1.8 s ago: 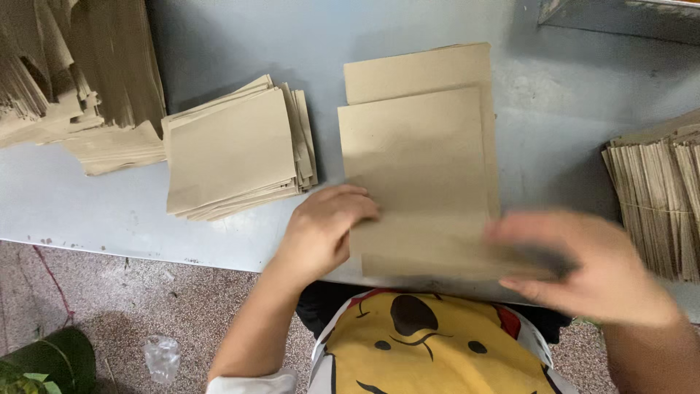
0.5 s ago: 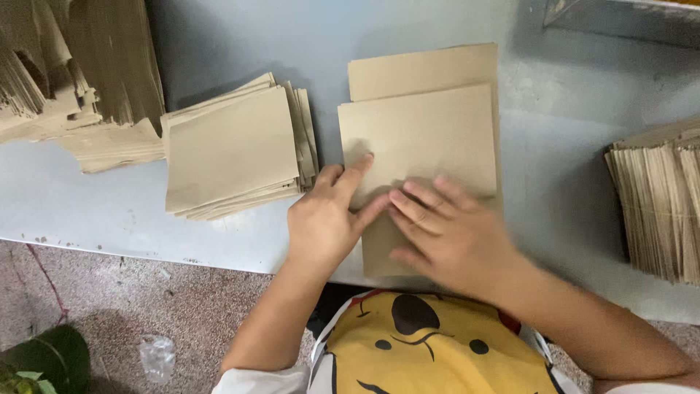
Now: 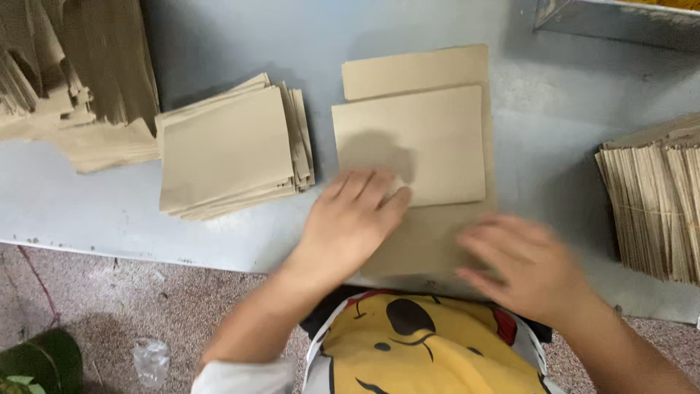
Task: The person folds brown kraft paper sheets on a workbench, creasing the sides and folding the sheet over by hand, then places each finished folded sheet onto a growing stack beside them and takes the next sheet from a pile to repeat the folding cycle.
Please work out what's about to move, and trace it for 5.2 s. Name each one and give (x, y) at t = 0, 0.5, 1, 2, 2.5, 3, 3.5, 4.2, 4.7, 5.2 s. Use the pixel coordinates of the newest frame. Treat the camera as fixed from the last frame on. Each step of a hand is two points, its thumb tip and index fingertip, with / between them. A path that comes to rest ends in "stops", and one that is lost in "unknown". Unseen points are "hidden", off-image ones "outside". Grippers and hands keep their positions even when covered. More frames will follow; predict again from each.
brown kraft paper sheet: (410, 149) (214, 128) (221, 138) stops
brown kraft paper sheet: (421, 235) (421, 235) (421, 235) (418, 159) (419, 159) (418, 163) (415, 164) (421, 164) (422, 159) (422, 154)
left hand: (389, 221)/(402, 191) (201, 171)/(207, 158) (380, 293)/(371, 262) (405, 265)/(396, 258) (406, 258)/(395, 249) (392, 281)/(402, 273) (423, 272)/(403, 261) (378, 203)/(339, 151) (383, 177)/(362, 154) (397, 188)/(369, 155)
right hand: (461, 271)/(466, 238) (454, 283)/(447, 247) (460, 274)/(455, 252) (470, 273)/(447, 244) (465, 275)/(450, 243) (457, 271)/(450, 241) (468, 267)/(454, 238) (470, 195)/(495, 141) (469, 187)/(494, 135) (472, 186)/(490, 142)

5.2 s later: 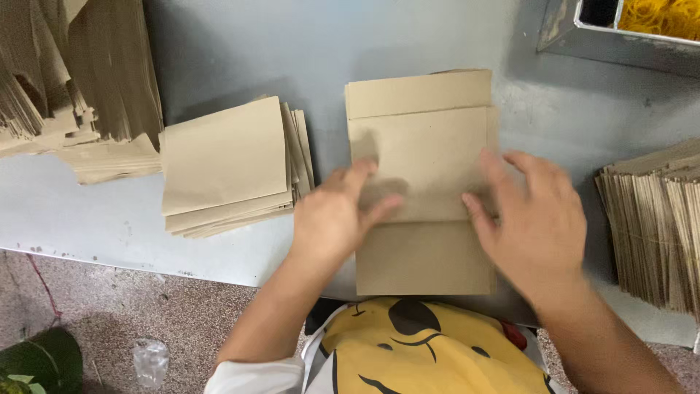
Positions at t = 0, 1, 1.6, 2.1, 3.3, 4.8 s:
brown kraft paper sheet: (422, 167) (364, 153) (234, 160) stops
brown kraft paper sheet: (424, 257) (424, 257) (424, 257) (424, 178) (425, 177) (432, 157)
left hand: (397, 200)/(370, 167) (296, 187)/(284, 168) (396, 318)/(395, 290) (390, 299)/(390, 285) (378, 290)/(388, 278) (392, 211)/(369, 171)
right hand: (472, 201)/(490, 159) (451, 293)/(445, 265) (451, 299)/(449, 276) (456, 301)/(438, 267) (464, 294)/(443, 269) (449, 211)/(443, 193)

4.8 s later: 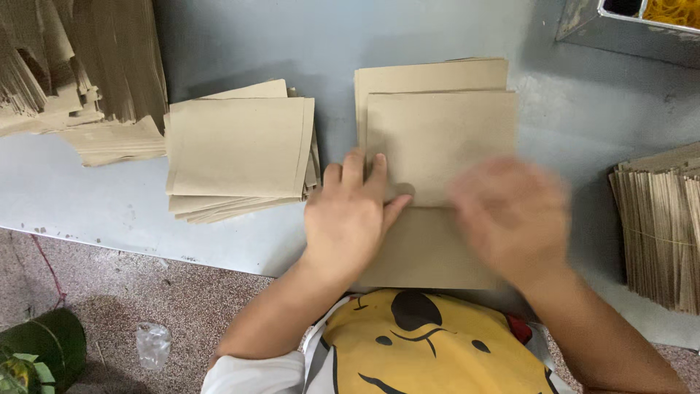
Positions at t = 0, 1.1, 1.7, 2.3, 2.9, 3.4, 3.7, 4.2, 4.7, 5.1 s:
brown kraft paper sheet: (441, 150) (253, 140) (234, 144) (234, 144) (234, 144) (234, 144) (234, 144) (234, 144) hidden hidden
brown kraft paper sheet: (427, 246) (427, 246) (427, 246) (435, 172) (431, 170) (431, 166) (432, 168) (428, 158) (230, 142) (226, 146)
left hand: (398, 204)/(375, 163) (237, 169)/(246, 157) (393, 299)/(398, 272) (372, 230)/(382, 220) (375, 202)/(353, 147) (396, 218)/(374, 172) (369, 227)/(355, 192) (396, 210)/(413, 182) (237, 215)/(233, 177) (398, 295)/(400, 274)
right hand: (456, 205)/(450, 187) (448, 277)/(441, 255) (450, 293)/(437, 258) (502, 277)/(494, 219) (482, 195)/(526, 133) (415, 253)/(415, 218) (496, 253)/(502, 227) (448, 295)/(441, 263) (454, 289)/(445, 272) (457, 298)/(448, 266)

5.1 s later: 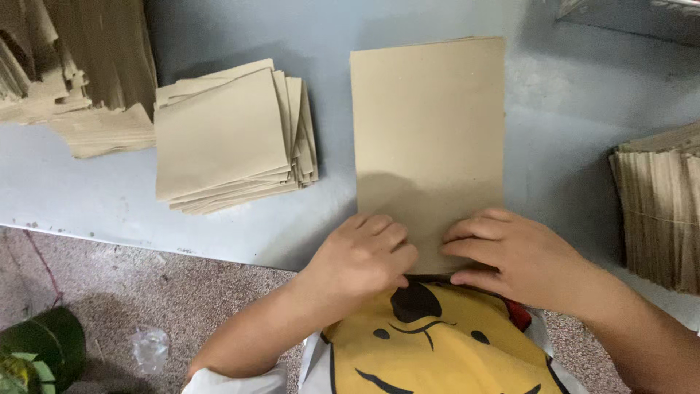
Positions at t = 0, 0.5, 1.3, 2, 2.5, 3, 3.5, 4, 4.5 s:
brown kraft paper sheet: (429, 155) (428, 156) (428, 132) (429, 135) (431, 136) (432, 130) (225, 101) (225, 127) (225, 127)
brown kraft paper sheet: hidden hidden (430, 233) (430, 233) (430, 233) (430, 233) (430, 233) (430, 233) (430, 161)
left hand: (398, 283)/(400, 262) (367, 261)/(390, 233) (380, 164)/(372, 143) (377, 169)/(379, 150) (384, 194)/(376, 151) (409, 196)/(423, 170) (196, 164)/(207, 146) (398, 294)/(396, 265) (365, 238)/(386, 216)
right hand: (457, 285)/(448, 253) (476, 284)/(437, 248) (496, 174)/(507, 126) (496, 155)/(508, 115) (426, 245)/(420, 192) (463, 273)/(467, 253) (455, 282)/(448, 251) (461, 282)/(454, 251) (490, 290)/(448, 243)

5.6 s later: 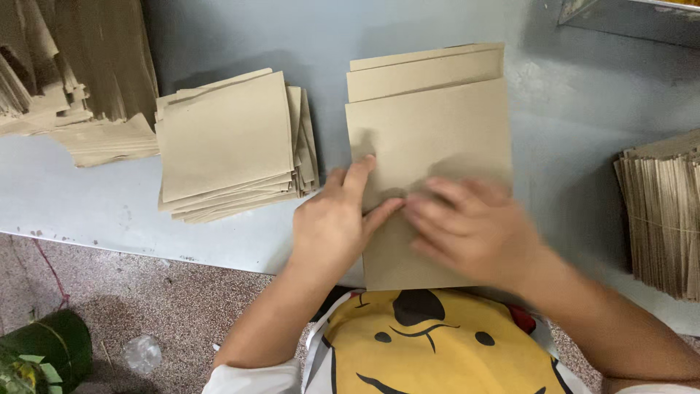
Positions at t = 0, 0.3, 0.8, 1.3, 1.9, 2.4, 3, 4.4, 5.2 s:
brown kraft paper sheet: (431, 146) (426, 148) (431, 142) (232, 137) stops
brown kraft paper sheet: (399, 257) (399, 257) (399, 257) (399, 257) (399, 257) (428, 167) (425, 165) (428, 132) (427, 132)
left hand: (392, 202)/(365, 163) (373, 210)/(347, 172) (399, 205)/(414, 176) (236, 200)/(237, 185) (397, 282)/(392, 275) (396, 291)/(396, 281) (386, 283)/(393, 250) (389, 181)/(364, 144) (395, 198)/(412, 172)
right hand: (422, 229)/(417, 204) (496, 236)/(489, 199) (456, 294)/(446, 258) (463, 291)/(442, 256) (464, 291)/(445, 254) (485, 295)/(467, 276) (492, 252)/(496, 241) (409, 236)/(405, 194) (450, 294)/(443, 270)

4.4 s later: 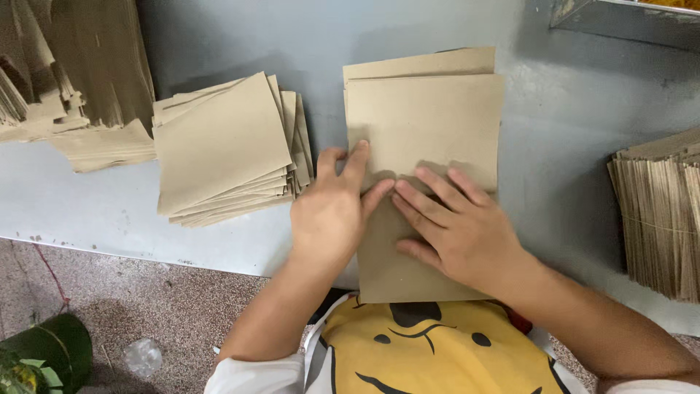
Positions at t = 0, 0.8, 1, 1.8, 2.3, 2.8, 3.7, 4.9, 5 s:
brown kraft paper sheet: (423, 135) (422, 134) (422, 128) (218, 131) (219, 135) (219, 135) (219, 135) hidden hidden
brown kraft paper sheet: hidden hidden hidden (425, 174) (414, 129) (437, 202) (505, 216) (212, 136) (212, 136)
left hand: (385, 183)/(361, 147) (392, 200)/(408, 175) (382, 193)/(401, 162) (160, 182)/(162, 174) (377, 220)/(339, 159) (407, 195)/(411, 172) (374, 276)/(385, 274) (387, 283)/(377, 261) (399, 301)/(399, 272)
right hand: (406, 237)/(401, 196) (447, 295)/(440, 271) (451, 290)/(448, 274) (480, 169)/(491, 159) (446, 101)/(446, 91) (482, 179)/(471, 154) (565, 167)/(560, 167) (440, 279)/(435, 252) (442, 278)/(436, 251)

